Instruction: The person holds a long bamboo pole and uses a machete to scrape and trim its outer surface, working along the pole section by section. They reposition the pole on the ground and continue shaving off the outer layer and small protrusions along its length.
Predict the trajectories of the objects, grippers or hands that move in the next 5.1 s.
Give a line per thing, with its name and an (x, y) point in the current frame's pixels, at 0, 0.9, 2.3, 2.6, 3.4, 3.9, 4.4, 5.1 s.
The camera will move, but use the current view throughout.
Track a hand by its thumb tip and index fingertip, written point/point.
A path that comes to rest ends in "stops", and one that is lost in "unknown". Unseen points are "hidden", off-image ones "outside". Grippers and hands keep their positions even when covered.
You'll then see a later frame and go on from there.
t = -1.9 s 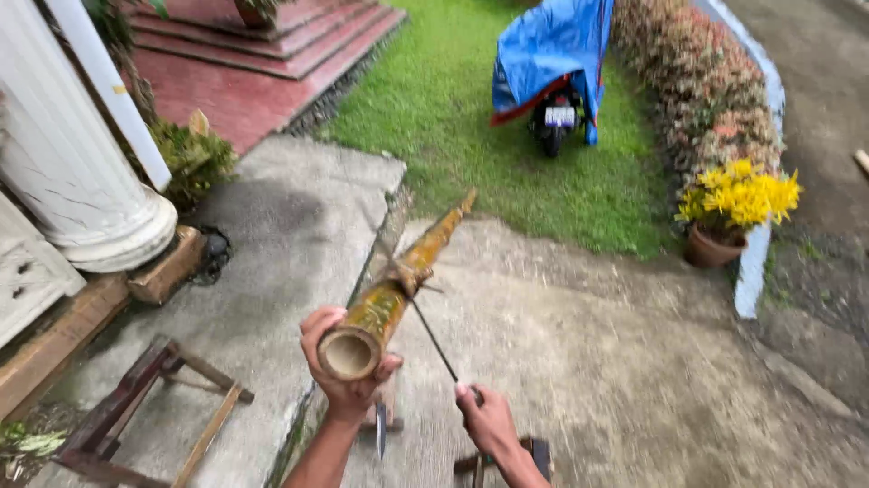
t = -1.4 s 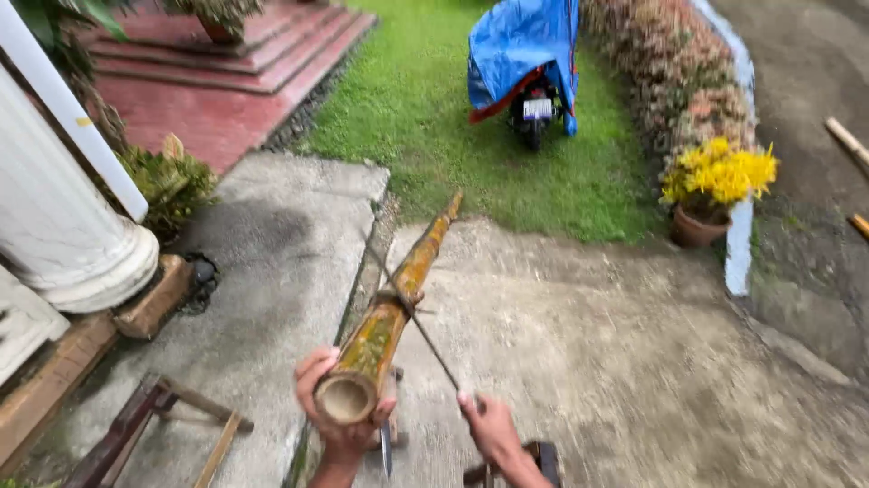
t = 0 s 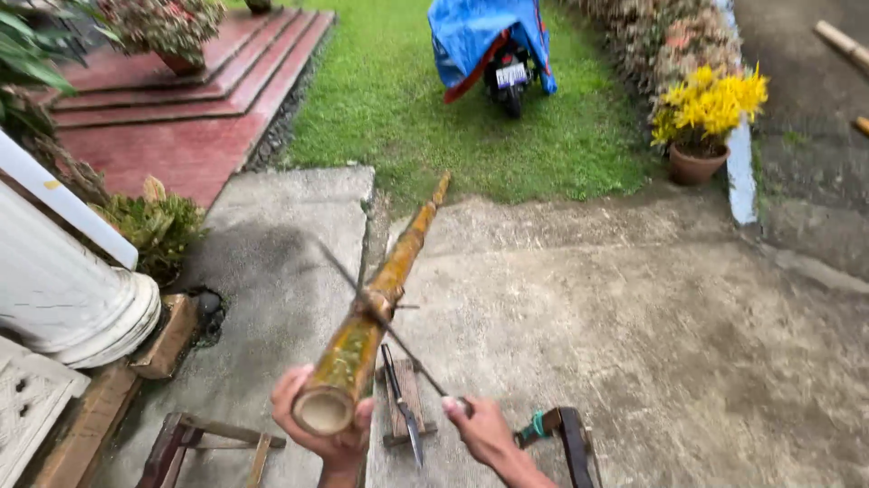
long yellow-green bamboo pole: (384, 287) (386, 291) (388, 268) (384, 259) (374, 263) stops
dark long-bladed machete: (386, 328) (315, 337) (292, 334) (308, 321) (475, 253) (443, 315) (443, 292) (484, 242)
left hand: (376, 411)/(299, 389) (361, 410)/(281, 388) (345, 386)/(283, 361) (340, 386)/(278, 350) (427, 349)/(339, 306) (434, 354)/(347, 306) (419, 353)/(338, 306) (425, 357)/(346, 308)
right hand: (447, 412)/(463, 433) (417, 391)/(434, 401) (414, 377)/(432, 378) (424, 383)/(440, 393) (469, 352)/(461, 365) (471, 363)/(463, 379) (480, 377)/(475, 402) (497, 358)/(480, 379)

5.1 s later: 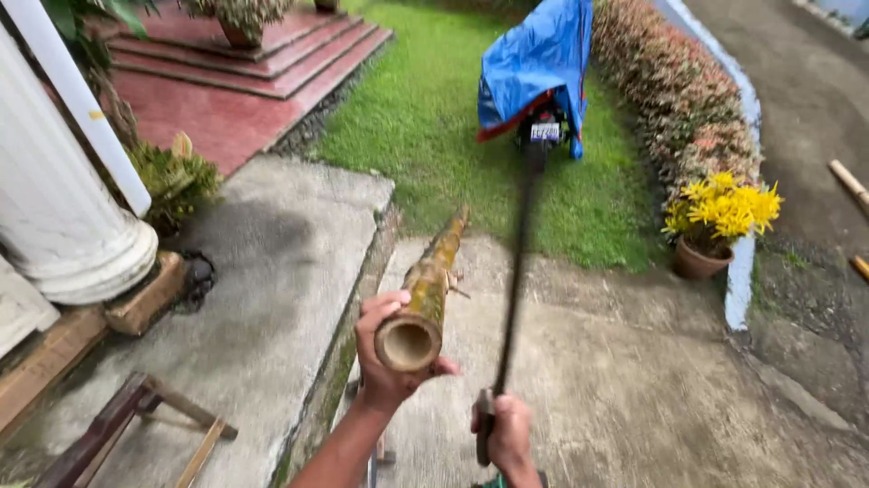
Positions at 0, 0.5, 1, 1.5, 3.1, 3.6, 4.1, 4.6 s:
dark long-bladed machete: (517, 278) (586, 283) (686, 341) (669, 349) (453, 356) (722, 330) (581, 276) (629, 307)
left hand: (457, 375)/(394, 308) (457, 381)/(392, 313) (464, 389)/(398, 319) (460, 392)/(393, 325) (458, 389)/(391, 325) (466, 371)/(401, 308) (473, 376)/(410, 314) (472, 387)/(406, 323)
right hand: (505, 395)/(479, 412) (506, 399)/(480, 407) (519, 425)/(490, 416) (504, 427)/(484, 423) (465, 458)/(460, 465) (487, 391)/(499, 386) (479, 393)/(485, 391) (480, 409)/(488, 399)

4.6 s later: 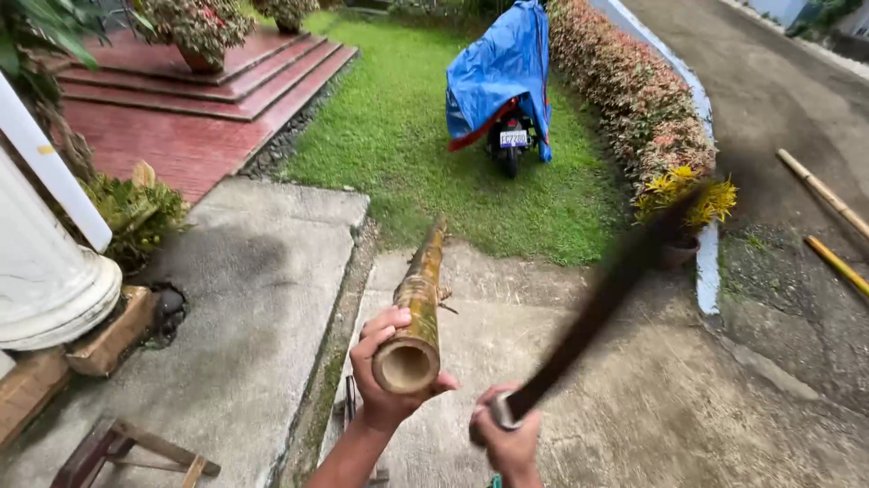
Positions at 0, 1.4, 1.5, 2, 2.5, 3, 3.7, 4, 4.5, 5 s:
long yellow-green bamboo pole: (418, 291) (416, 288) (411, 291) (417, 288) (419, 283) (416, 281) (419, 281) (407, 276) (394, 285) (408, 303)
dark long-bladed machete: (604, 301) (464, 343) (481, 333) (460, 360) (453, 336) (696, 367) (455, 342) (499, 280) (468, 295) (470, 320)
left hand: (459, 391)/(389, 332) (450, 377)/(387, 322) (443, 375)/(378, 325) (450, 377)/(385, 322) (458, 362)/(392, 310) (456, 365)/(390, 311) (464, 359)/(392, 312) (442, 345)/(364, 300) (420, 347)/(340, 310) (448, 396)/(374, 351)
right hand: (469, 412)/(476, 402) (453, 451)/(459, 439) (456, 442)/(461, 435) (444, 430)/(450, 430) (444, 427)/(450, 425) (485, 378)/(496, 368) (443, 420)/(450, 418) (454, 398)/(457, 404) (451, 420)/(455, 412) (460, 435)/(467, 433)

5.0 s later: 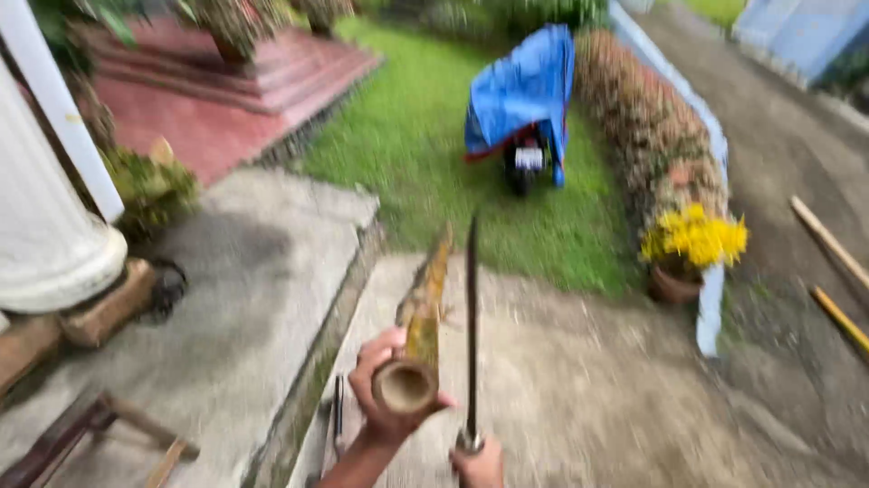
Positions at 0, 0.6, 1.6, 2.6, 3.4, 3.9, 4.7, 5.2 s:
long yellow-green bamboo pole: (422, 309) (432, 315) (441, 319) (445, 321) (448, 317) (457, 309) (409, 204) (363, 148)
dark long-bladed machete: (472, 332) (624, 320) (462, 330) (475, 315) (743, 418) (648, 314) (428, 261) (445, 222)
left hand: (455, 406)/(385, 354) (487, 433)/(412, 376) (498, 436)/(431, 379) (508, 434)/(444, 378) (508, 435)/(440, 376) (501, 412)/(444, 343) (421, 243)/(341, 205) (414, 169)/(340, 136)
right hand: (454, 449)/(462, 447) (478, 431)/(486, 415) (464, 454)/(470, 446) (465, 454)/(473, 441) (531, 435)/(545, 422) (503, 426)/(506, 416) (433, 360)/(439, 360) (423, 315)/(429, 317)

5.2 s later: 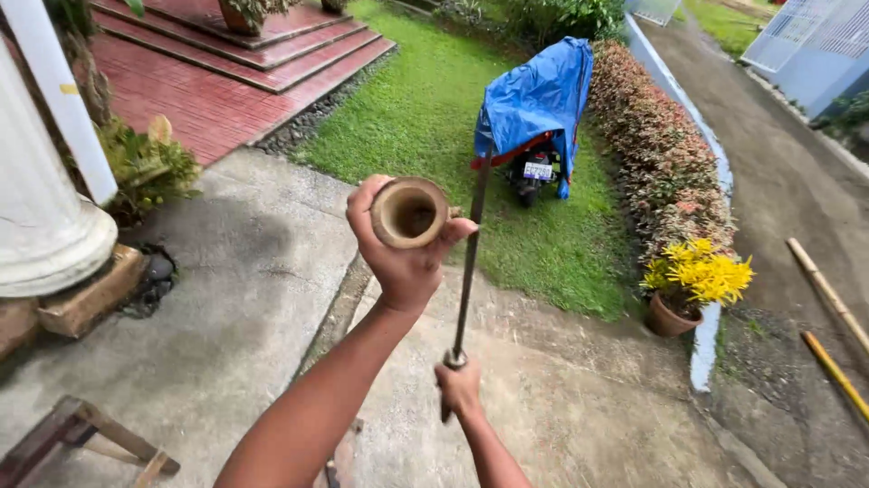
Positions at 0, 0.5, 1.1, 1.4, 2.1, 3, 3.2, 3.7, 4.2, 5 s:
long yellow-green bamboo pole: (411, 214) (410, 223) (390, 230) (405, 243) (409, 288) (435, 309) (438, 307) (448, 303) (457, 311) (466, 310)
dark long-bladed machete: (470, 264) (455, 265) (492, 278) (454, 290) (658, 269) (486, 346) (579, 290) (556, 287) (514, 314) outside
left hand: (469, 242)/(385, 198) (462, 231)/(376, 187) (443, 244)/(367, 191) (457, 262)/(374, 205) (464, 325)/(378, 261) (481, 378)/(409, 302) (489, 377)/(412, 304) (500, 402)/(426, 327) (506, 412)/(436, 336) (519, 413)/(452, 339)
right hand: (439, 365)/(445, 369) (451, 361)/(452, 365) (460, 406)/(464, 404) (452, 387)/(458, 382) (500, 393)/(513, 372) (470, 425)/(486, 401) (498, 427)/(503, 422) (488, 427)/(491, 430) (477, 447)/(483, 446) (574, 428)/(592, 413)

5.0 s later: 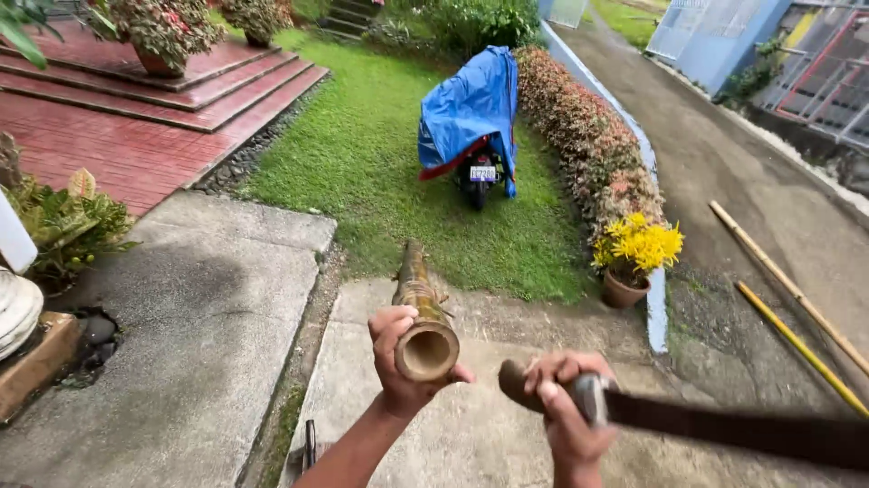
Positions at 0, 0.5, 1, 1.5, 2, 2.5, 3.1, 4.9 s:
long yellow-green bamboo pole: (417, 298) (425, 306) (427, 304) (438, 327) (441, 314) (432, 309) (434, 304) (431, 300)
dark long-bladed machete: (720, 427) (702, 271) (521, 298) (472, 357) (461, 324) (721, 468) (697, 454) (441, 333)
left hand: (476, 386)/(407, 325) (483, 390)/(414, 329) (480, 389)/(415, 333) (489, 392)/(426, 337) (496, 398)/(435, 337) (490, 394)/(429, 339) (489, 392)/(428, 337) (475, 385)/(407, 327)
right hand: (530, 394)/(543, 378) (509, 391)/(513, 391) (468, 426)/(470, 420) (440, 485)/(442, 478) (443, 458)/(447, 459) (532, 409)/(549, 396) (483, 415)/(499, 397) (414, 461)/(421, 454)

